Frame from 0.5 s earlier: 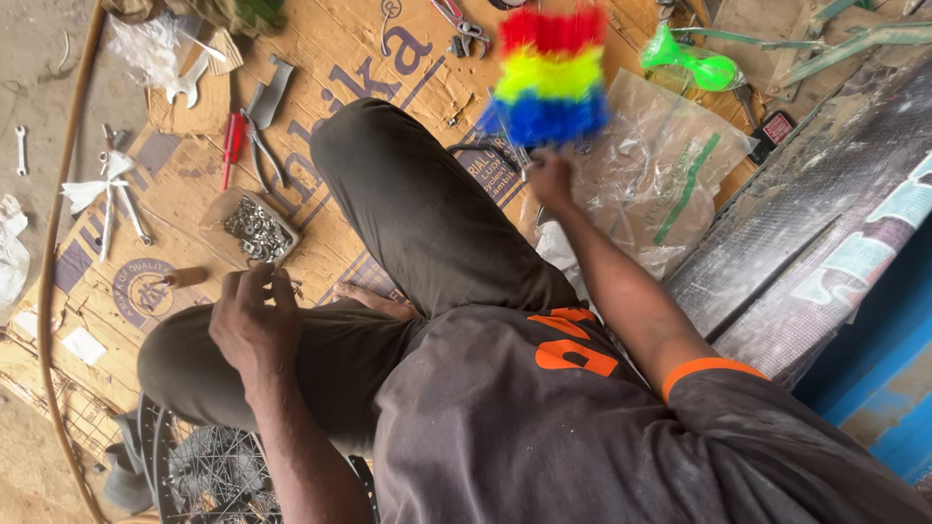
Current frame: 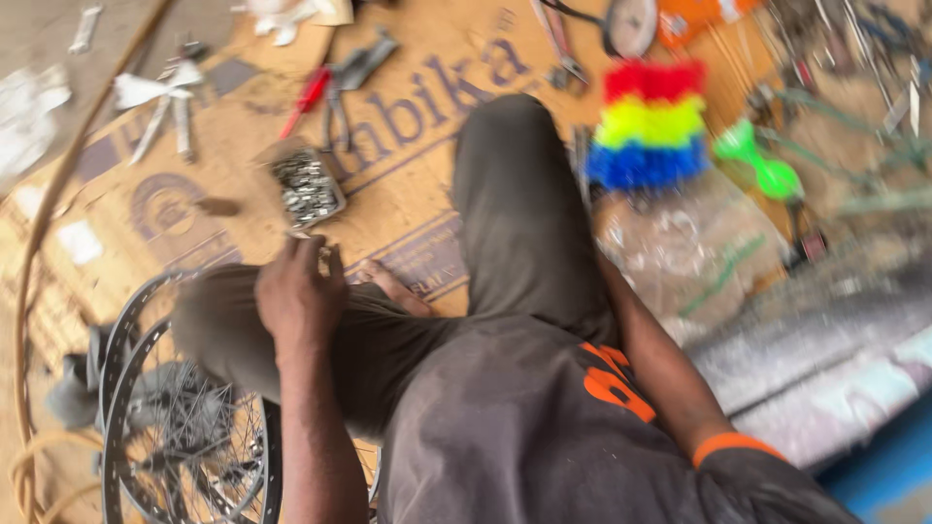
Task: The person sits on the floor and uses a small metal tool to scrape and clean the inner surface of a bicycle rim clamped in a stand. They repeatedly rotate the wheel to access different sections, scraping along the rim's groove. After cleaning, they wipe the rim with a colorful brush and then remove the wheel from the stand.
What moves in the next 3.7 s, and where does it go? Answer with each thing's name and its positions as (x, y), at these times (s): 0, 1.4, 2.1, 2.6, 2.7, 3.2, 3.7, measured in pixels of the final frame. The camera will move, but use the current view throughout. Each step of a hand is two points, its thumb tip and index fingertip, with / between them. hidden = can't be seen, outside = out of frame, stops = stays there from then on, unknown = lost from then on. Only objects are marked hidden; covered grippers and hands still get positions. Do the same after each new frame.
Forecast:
metal pliers with dark handles: (336, 114) (336, 114) (336, 114) (268, 132) (287, 151) (248, 215) (340, 204)
left hand: (335, 250)/(324, 241) (248, 343)/(233, 337) (293, 217)/(298, 218) (288, 213)/(289, 221) (293, 224)/(292, 232) (267, 241)/(283, 244) (118, 257)/(146, 257)
right hand: (570, 227)/(570, 231) (529, 211)/(518, 191) (353, 221)/(365, 218) (285, 151)/(299, 147) (303, 165)/(318, 159) (292, 237)/(301, 231) (358, 225)/(360, 209)

